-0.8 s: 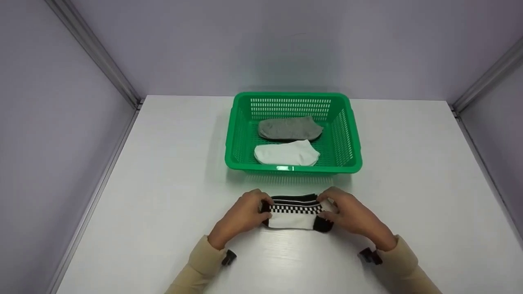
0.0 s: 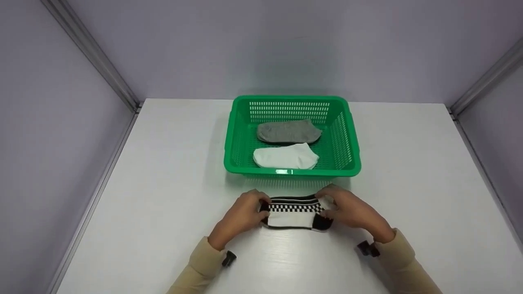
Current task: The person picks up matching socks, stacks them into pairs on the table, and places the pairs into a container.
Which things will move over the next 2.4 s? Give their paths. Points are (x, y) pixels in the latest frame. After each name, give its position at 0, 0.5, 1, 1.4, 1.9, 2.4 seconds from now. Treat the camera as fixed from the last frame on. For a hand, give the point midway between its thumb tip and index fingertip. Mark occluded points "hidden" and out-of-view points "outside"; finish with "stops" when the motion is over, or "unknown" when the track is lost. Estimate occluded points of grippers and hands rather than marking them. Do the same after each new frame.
right hand: (319, 203) (318, 204) (320, 213) (317, 213) (321, 217) (322, 209)

